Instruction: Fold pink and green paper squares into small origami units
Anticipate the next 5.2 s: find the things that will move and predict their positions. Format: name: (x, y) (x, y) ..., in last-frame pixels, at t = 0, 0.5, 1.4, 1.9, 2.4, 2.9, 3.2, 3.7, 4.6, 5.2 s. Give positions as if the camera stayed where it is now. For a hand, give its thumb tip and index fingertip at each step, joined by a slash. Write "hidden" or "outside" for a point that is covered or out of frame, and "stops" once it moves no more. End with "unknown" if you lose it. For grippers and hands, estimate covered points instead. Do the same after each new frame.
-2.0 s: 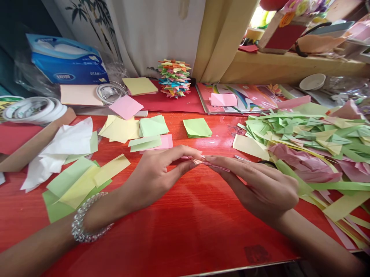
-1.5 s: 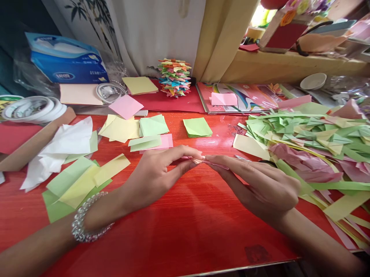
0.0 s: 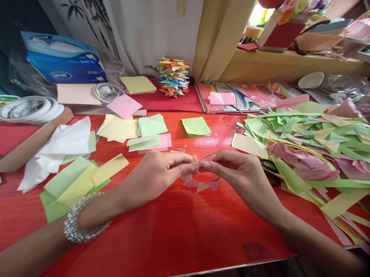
pink and yellow origami ring: (199, 178) (194, 178) (185, 188) (145, 175) (173, 175) (179, 182) (178, 184) (179, 185) (183, 180) (179, 181)
small yellow origami unit: hidden hidden hidden hidden (189, 156) (191, 157) (195, 153) (190, 157) (192, 175) (192, 186)
left hand: (196, 165)/(202, 171) (195, 159)/(195, 163) (189, 162)/(187, 168) (142, 145)/(148, 141) (164, 154)/(169, 148) (174, 165)/(178, 162) (175, 166)/(177, 162) (177, 169)/(178, 167) (179, 181)/(179, 178) (179, 183)/(178, 181)
right hand: (203, 163)/(203, 171) (203, 159)/(197, 164) (196, 166)/(193, 171) (152, 170)/(142, 166) (191, 155)/(188, 156) (193, 154)/(189, 156) (195, 153)/(190, 142) (192, 161)/(185, 150) (194, 178)/(191, 176) (199, 186)/(192, 196)

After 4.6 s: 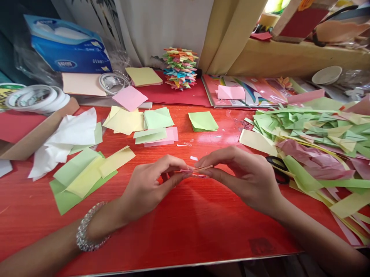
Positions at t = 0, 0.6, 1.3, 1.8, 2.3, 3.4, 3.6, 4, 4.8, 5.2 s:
pink and yellow origami ring: (192, 173) (187, 174) (186, 174) (187, 175) (187, 175) (198, 184) stops
small yellow origami unit: (203, 168) (203, 179) (202, 181) (203, 180) (203, 182) (203, 165) (203, 164) (205, 165) (203, 167) (199, 168)
left hand: (188, 174)/(188, 171) (188, 176)/(186, 174) (186, 175)/(185, 174) (186, 175)/(185, 175) (187, 176)/(186, 175) (189, 171)/(195, 175) (188, 170)/(194, 176) (189, 172)/(195, 175) (189, 173)/(192, 172) (190, 173)/(192, 174)
right hand: (205, 171)/(202, 169) (209, 180)/(204, 189) (209, 183)/(206, 192) (211, 181)/(207, 187) (212, 182)/(206, 192) (203, 168)/(203, 166) (203, 167)/(204, 166) (203, 168)/(205, 166) (200, 170)/(200, 175) (196, 169)/(197, 176)

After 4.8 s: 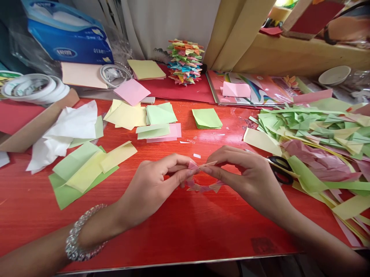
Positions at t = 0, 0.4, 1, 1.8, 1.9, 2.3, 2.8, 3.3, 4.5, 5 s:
pink and yellow origami ring: (202, 181) (202, 184) (194, 167) (195, 169) (195, 169) (197, 169) (197, 167) (195, 169) (198, 173) (195, 176)
small yellow origami unit: (208, 165) (204, 166) (187, 150) hidden hidden hidden hidden hidden hidden hidden
left hand: (194, 170)/(197, 170) (195, 170)/(196, 172) (187, 157)/(188, 156) (189, 162)/(192, 161) (189, 162)/(192, 161) (188, 163)/(192, 162) (187, 166)/(193, 164) (188, 169)/(196, 165) (189, 166)/(195, 165) (190, 162)/(193, 169)
right hand: (205, 168)/(205, 173) (201, 167)/(202, 174) (206, 157)/(197, 148) (208, 165)/(197, 164) (209, 165)/(198, 163) (210, 165)/(198, 164) (211, 170)/(202, 170) (213, 174)/(198, 174) (206, 165)/(202, 165) (201, 163)/(196, 162)

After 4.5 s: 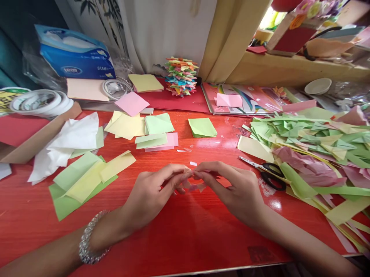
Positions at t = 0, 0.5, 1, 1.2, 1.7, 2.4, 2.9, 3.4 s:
pink and yellow origami ring: (194, 182) (191, 184) (191, 185) (190, 184) (188, 188) (185, 189) (185, 184) (184, 176)
left hand: (185, 175)/(191, 174) (186, 170)/(189, 177) (187, 170)/(187, 180) (187, 168)/(187, 179) (187, 170)/(188, 180) (184, 170)/(186, 182) (184, 166)/(184, 181) (180, 161)/(183, 169)
right hand: (201, 173)/(197, 173) (196, 172)/(192, 171) (193, 170)/(189, 174) (193, 169)/(189, 173) (189, 173)/(183, 174) (187, 172)/(182, 177) (189, 169)/(184, 175) (191, 163)/(184, 164)

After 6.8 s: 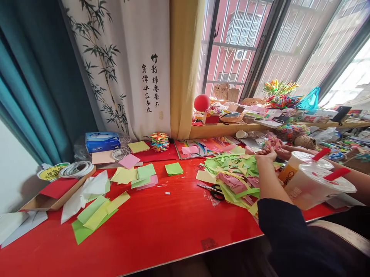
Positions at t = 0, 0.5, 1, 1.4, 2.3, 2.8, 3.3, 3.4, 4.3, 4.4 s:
light green creased paper square: (140, 182) (140, 182) hidden hidden (170, 178) (165, 185) (167, 192) (168, 193) (170, 196) (169, 196)
folded pink paper: hidden hidden hidden (160, 178) hidden hidden (169, 175) stops

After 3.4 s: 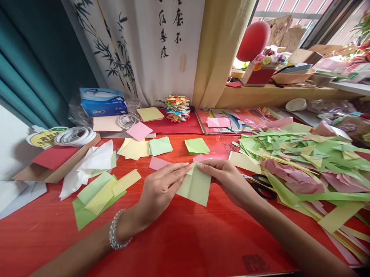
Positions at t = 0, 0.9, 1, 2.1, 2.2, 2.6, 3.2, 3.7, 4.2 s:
light green creased paper square: (194, 185) (196, 188) (196, 189) (198, 194) (197, 194) (196, 198) (194, 194) (189, 181) (190, 183)
left hand: (182, 175)/(194, 166) (195, 176)/(196, 179) (194, 177)/(195, 181) (194, 183)/(188, 190) (193, 182)/(189, 188) (195, 182)/(189, 187) (192, 177)/(190, 181) (185, 165)/(185, 171) (189, 168)/(187, 175)
right hand: (198, 165)/(189, 168) (196, 168)/(195, 178) (195, 169)/(195, 179) (196, 173)/(195, 179) (196, 172)/(196, 179) (194, 177)/(192, 184) (194, 174)/(192, 174) (198, 174)/(188, 167) (197, 165)/(188, 170)

